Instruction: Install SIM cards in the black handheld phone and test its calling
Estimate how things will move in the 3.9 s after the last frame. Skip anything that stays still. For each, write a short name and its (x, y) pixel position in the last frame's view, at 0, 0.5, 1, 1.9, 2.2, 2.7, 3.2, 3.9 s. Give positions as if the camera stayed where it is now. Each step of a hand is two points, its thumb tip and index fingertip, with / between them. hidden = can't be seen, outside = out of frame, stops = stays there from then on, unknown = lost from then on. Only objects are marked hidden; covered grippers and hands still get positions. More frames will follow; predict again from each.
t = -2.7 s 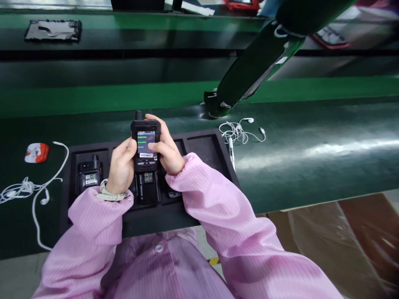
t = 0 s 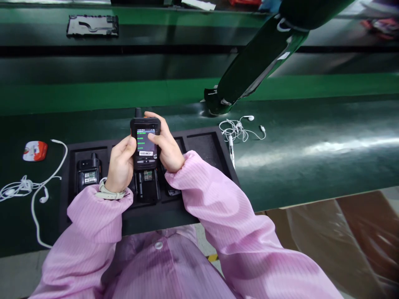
black handheld phone with antenna: (146, 143) (146, 143) (142, 141) (138, 146) stops
left hand: (138, 135)/(142, 145) (138, 135)/(141, 146) (135, 132)/(140, 138) (134, 136)/(138, 139) (134, 136)/(139, 137) (134, 136)/(140, 139) (136, 136)/(139, 143) (135, 136)/(134, 149)
right hand: (146, 135)/(145, 114) (146, 140)/(145, 115) (152, 124)/(142, 114) (139, 148)/(137, 128) (139, 146)/(138, 128) (140, 145)/(138, 126) stops

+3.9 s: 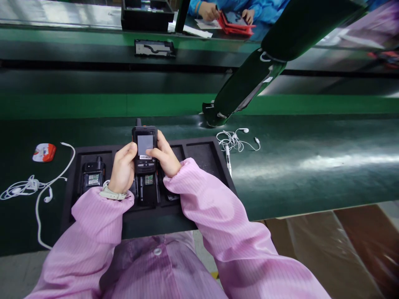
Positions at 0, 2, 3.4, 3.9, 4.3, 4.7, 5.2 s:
left hand: (141, 140)/(139, 153) (140, 142)/(144, 147) (147, 145)/(143, 158) (145, 145)/(147, 152) (146, 145)/(147, 154) (145, 145)/(148, 152) (145, 145)/(150, 152)
right hand: (146, 151)/(145, 131) (160, 151)/(166, 126) (143, 155)/(150, 132) (153, 149)/(149, 134) (152, 147)/(149, 135) (152, 148)/(149, 135) (150, 150)/(149, 133)

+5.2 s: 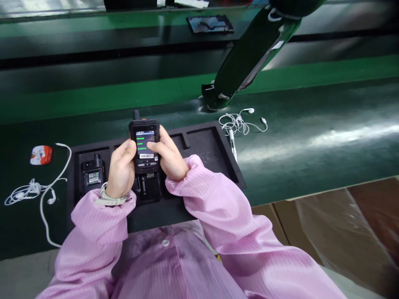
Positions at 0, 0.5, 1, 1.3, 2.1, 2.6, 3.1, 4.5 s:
left hand: (138, 138)/(145, 145) (138, 138)/(146, 144) (140, 139)/(139, 152) (141, 139)/(142, 149) (142, 140)/(145, 143) (142, 140)/(144, 145) (141, 139)/(146, 144) (139, 142)/(140, 151)
right hand: (145, 143)/(143, 125) (151, 138)/(142, 127) (145, 143)/(142, 126) (144, 143)/(143, 127) (143, 146)/(143, 132) (145, 146)/(144, 132) (143, 145)/(143, 129) (142, 148)/(142, 130)

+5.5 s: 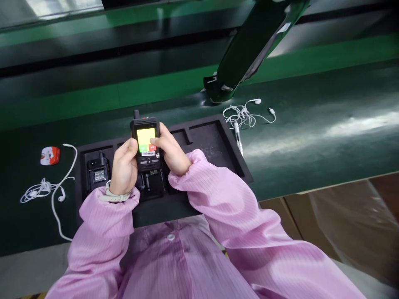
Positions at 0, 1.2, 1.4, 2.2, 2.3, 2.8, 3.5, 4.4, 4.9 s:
left hand: (139, 136)/(147, 139) (140, 136)/(147, 141) (143, 137)/(151, 140) (144, 139)/(151, 140) (143, 139)/(151, 141) (143, 140)/(152, 140) (142, 140)/(152, 136) (136, 139)/(142, 153) (135, 139)/(140, 154)
right hand: (148, 140)/(143, 126) (154, 134)/(145, 121) (151, 136)/(151, 113) (139, 148)/(147, 114) (138, 152)/(146, 114) (151, 141)/(148, 114) (158, 130)/(148, 113) (148, 143)/(149, 104) (153, 150)/(148, 103)

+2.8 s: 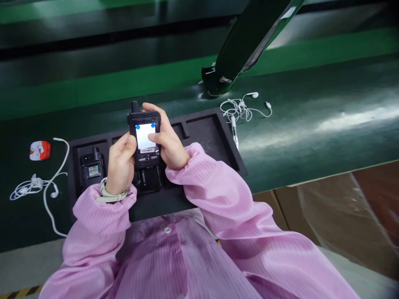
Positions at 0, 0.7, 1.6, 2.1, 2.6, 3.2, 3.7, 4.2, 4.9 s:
left hand: (138, 134)/(147, 134) (137, 134)/(147, 130) (130, 133)/(137, 148) (129, 133)/(135, 148) (136, 134)/(139, 146) (129, 133)/(136, 146) (141, 138)/(147, 126) (135, 134)/(145, 133) (132, 135)/(138, 148)
right hand: (146, 135)/(143, 106) (153, 124)/(143, 105) (142, 137)/(144, 96) (148, 145)/(143, 95) (134, 150)/(152, 94) (147, 145)/(143, 95) (141, 128)/(146, 100) (141, 134)/(142, 99) (152, 144)/(145, 98)

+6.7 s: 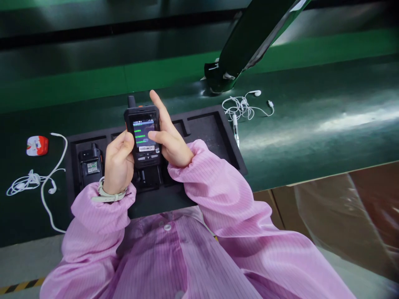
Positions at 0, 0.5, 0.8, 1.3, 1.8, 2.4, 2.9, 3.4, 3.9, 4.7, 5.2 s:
left hand: (134, 131)/(141, 140) (135, 131)/(142, 139) (135, 131)/(140, 142) (129, 129)/(136, 139) (129, 129)/(139, 135) (133, 131)/(142, 135) (133, 131)/(141, 136) (130, 128)/(136, 132) (131, 130)/(136, 132) (132, 131)/(138, 137) (132, 132)/(141, 132)
right hand: (146, 135)/(148, 92) (146, 129)/(141, 96) (144, 135)/(143, 95) (145, 132)/(148, 99) (144, 130)/(142, 125) (143, 134)/(141, 101) (142, 136)/(139, 99) (143, 117)/(133, 122) (143, 119)/(134, 124) (136, 132)/(135, 122) (132, 145)/(136, 123)

